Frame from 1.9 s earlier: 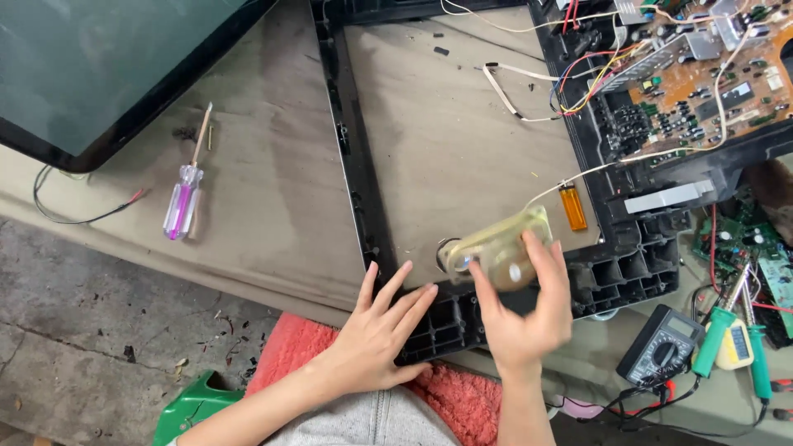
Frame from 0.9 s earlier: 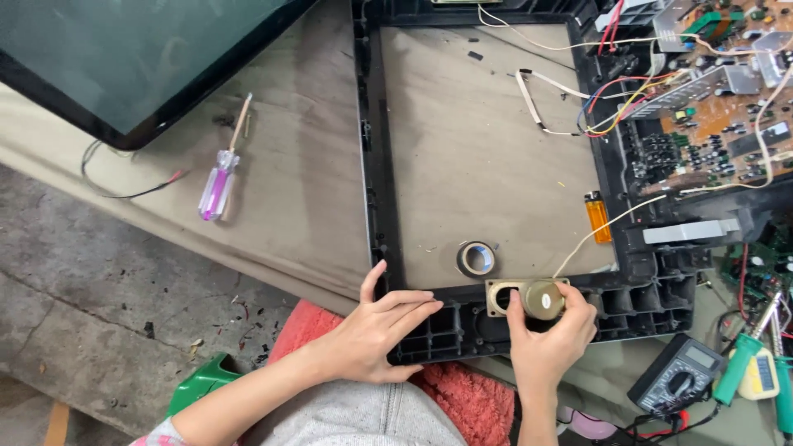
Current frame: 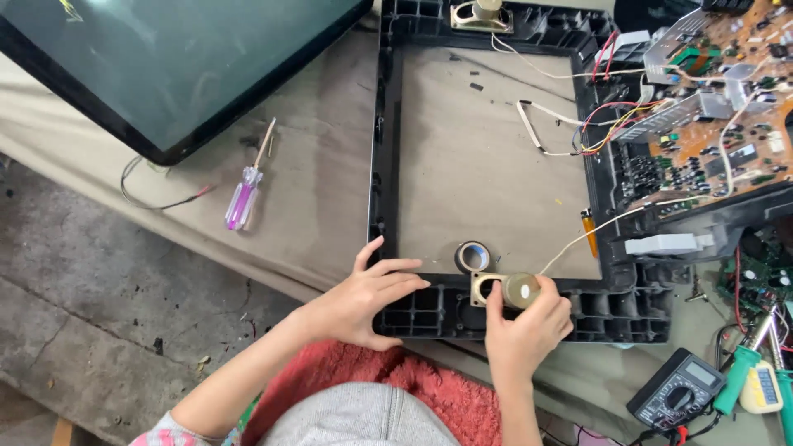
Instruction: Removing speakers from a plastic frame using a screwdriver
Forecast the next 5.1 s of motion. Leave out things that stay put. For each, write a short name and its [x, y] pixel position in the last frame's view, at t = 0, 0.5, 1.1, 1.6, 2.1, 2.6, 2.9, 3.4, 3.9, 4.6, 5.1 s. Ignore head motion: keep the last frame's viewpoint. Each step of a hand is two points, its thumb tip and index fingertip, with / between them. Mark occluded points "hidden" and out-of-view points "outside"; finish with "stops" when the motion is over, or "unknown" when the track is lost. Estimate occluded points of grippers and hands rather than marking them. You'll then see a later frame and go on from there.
brass-colored speaker with white wire: [511, 291] [476, 262] [459, 271] [447, 270] [467, 268] stops
left hand: [403, 340]/[424, 284] [361, 290]/[395, 234] [426, 287]/[417, 236] [426, 269]/[421, 240] [470, 284]/[469, 241] [467, 273]/[468, 255] [466, 269]/[468, 253] [466, 264]/[467, 246] stops
right hand: [497, 285]/[538, 280] [460, 258]/[500, 252] [438, 264]/[482, 254] [419, 280]/[469, 248] [504, 291]/[517, 283] [528, 256]/[519, 249] [494, 259]/[500, 257] [482, 228]/[487, 239] stops

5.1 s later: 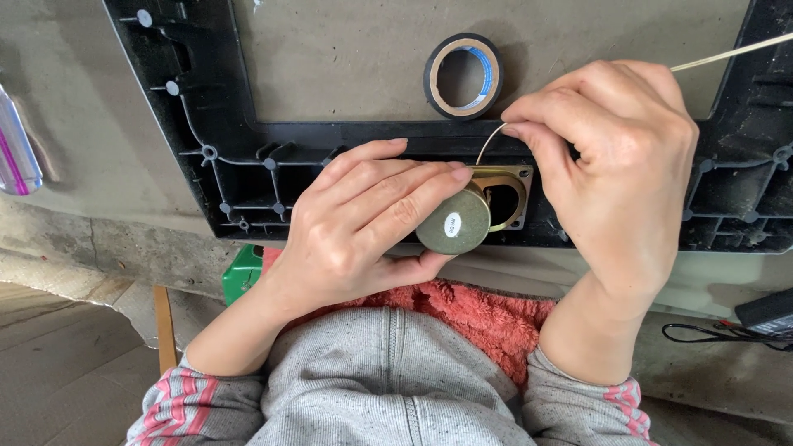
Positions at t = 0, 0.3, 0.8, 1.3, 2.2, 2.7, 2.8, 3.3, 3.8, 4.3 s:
brass-colored speaker with white wire: [468, 206] [469, 206] [462, 217] [465, 212] [465, 211] [437, 221] [437, 221] [407, 222] [405, 224] [420, 212]
left hand: [457, 232]/[461, 175] [457, 230]/[461, 175] [455, 244]/[457, 179] [447, 234]/[453, 178] [455, 229]/[456, 177] [382, 264]/[351, 195] [345, 252]/[298, 195] [240, 273]/[194, 241] [324, 256]/[281, 218] [369, 251]/[309, 198]
right hand: [507, 102]/[510, 117] [504, 101]/[511, 118] [504, 226]/[527, 197] [525, 238]/[536, 170] [523, 233]/[533, 173] [525, 249]/[545, 189] [513, 253]/[530, 200] [372, 276]/[391, 208] [372, 249]/[390, 195] [379, 241]/[402, 189]

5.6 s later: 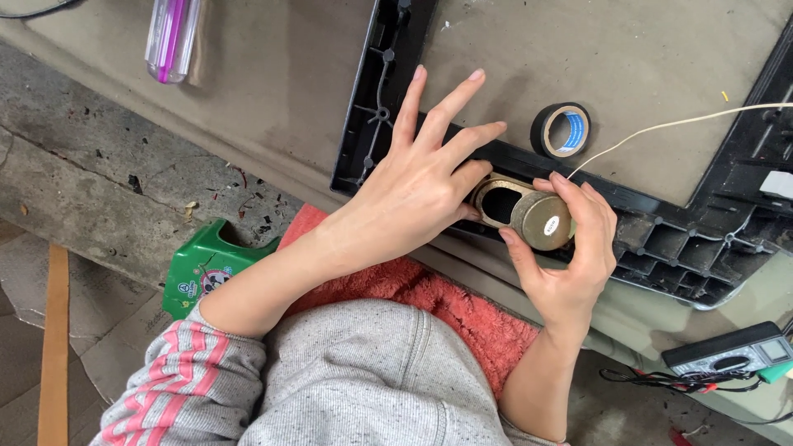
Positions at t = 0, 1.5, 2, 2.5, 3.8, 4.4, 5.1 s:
brass-colored speaker with white wire: [523, 212] [550, 218] [548, 217] [548, 219] [537, 226] stops
screwdriver with clear purple handle: [174, 37] [174, 37] [174, 37] [174, 37] outside [455, 202] [492, 277]
left hand: [483, 198]/[471, 175] [507, 167]/[487, 184] [490, 192]/[490, 176] [490, 187]/[486, 187] [159, 57]/[134, 28] [405, 359]/[396, 325] outside
right hand: [506, 222]/[558, 182] [579, 252]/[599, 200] [578, 253]/[600, 199] [579, 251]/[595, 205] [528, 254]/[496, 255] [381, 223]/[444, 180] [472, 328]/[467, 226]

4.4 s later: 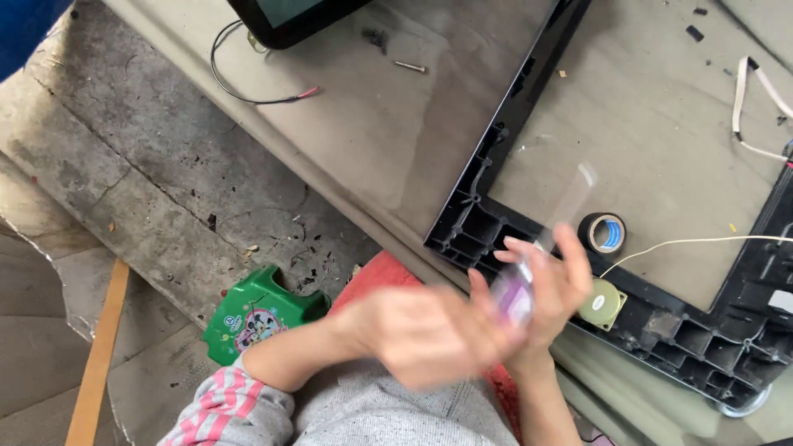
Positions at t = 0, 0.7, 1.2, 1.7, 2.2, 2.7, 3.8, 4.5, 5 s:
screwdriver with clear purple handle: [530, 263] [555, 327] [591, 353] [660, 413] [663, 431] [662, 442] [703, 362] [678, 309] [669, 270]
small black screw: hidden hidden hidden [526, 324] [528, 335] [526, 337] [567, 264] [563, 244] hidden
left hand: [516, 348]/[506, 328] [378, 58]/[389, 39] [426, 104]/[435, 81] [515, 321]/[533, 312] [521, 340]/[523, 326] [521, 341]/[522, 330] [504, 268]/[516, 254] [498, 262]/[508, 260] [682, 311]/[707, 215]
right hand: [476, 268]/[532, 243] [548, 351]/[542, 279] [601, 387]/[573, 312] outside/[635, 397] outside/[632, 407] outside/[626, 420] [708, 330]/[650, 327] [650, 256]/[605, 269] [618, 226]/[600, 253]

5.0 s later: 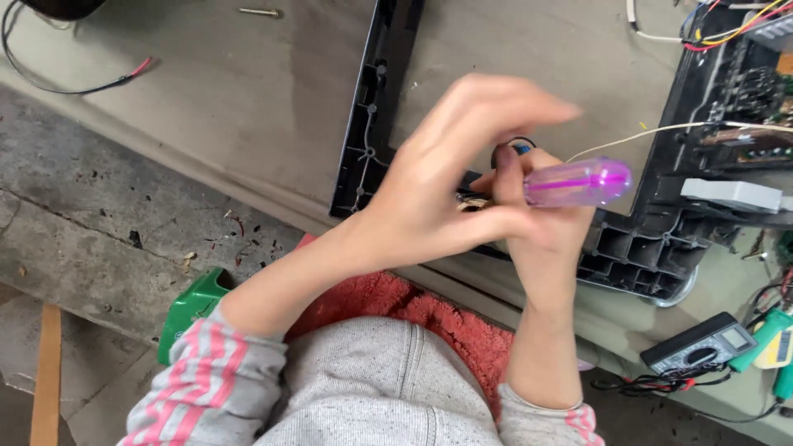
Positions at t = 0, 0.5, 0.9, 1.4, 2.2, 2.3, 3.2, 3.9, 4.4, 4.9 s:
screwdriver with clear purple handle: [564, 186] [578, 188] [578, 202] [567, 205] [558, 207] [545, 207] [566, 227] [560, 210] [548, 211] [545, 221]
left hand: [555, 231]/[562, 117] [574, 198]/[621, 160] [545, 192]/[636, 160] [584, 220]/[627, 175] [562, 219]/[609, 164] [581, 263]/[606, 146] [571, 242]/[635, 181] [577, 231]/[621, 188] [584, 251]/[597, 199] [682, 240]/[567, 248]
right hand: [503, 150]/[495, 183] [522, 213]/[516, 222] [509, 224]/[517, 222] [520, 207]/[539, 181] [526, 212]/[531, 235] [521, 215]/[519, 199] [506, 209]/[534, 198] [528, 226]/[526, 229] [507, 216]/[512, 223] [513, 195]/[526, 220]

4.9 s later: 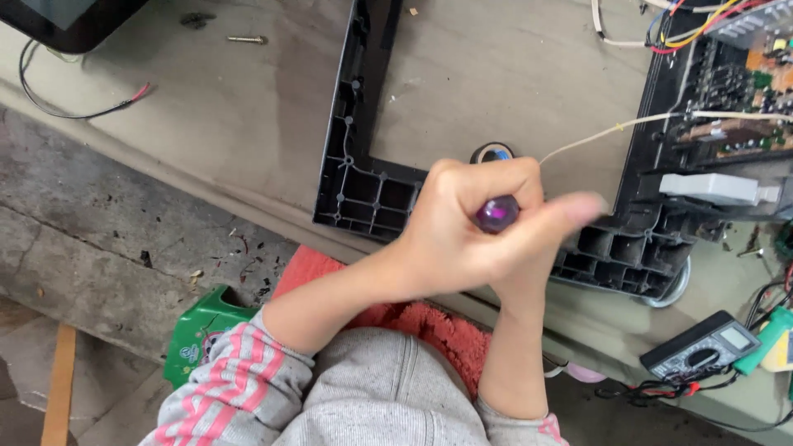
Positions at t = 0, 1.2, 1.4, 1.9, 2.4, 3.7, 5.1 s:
screwdriver with clear purple handle: [497, 214] [486, 194] [485, 191] [491, 206] [505, 199] [587, 206] [628, 283]
small black screw: hidden hidden hidden hidden hidden [176, 28] [443, 255]
left hand: [585, 213]/[498, 230] [531, 241]/[457, 214] [523, 244]/[450, 216] [534, 266]/[458, 249] [204, 54]/[211, 12] [174, 37]/[167, 28] [439, 263]/[433, 220]
right hand: [479, 196]/[492, 220] [456, 201]/[473, 217] [446, 194]/[436, 219] [417, 213]/[437, 204] [459, 199]/[467, 183] [549, 199]/[556, 186] [625, 296]/[608, 253]

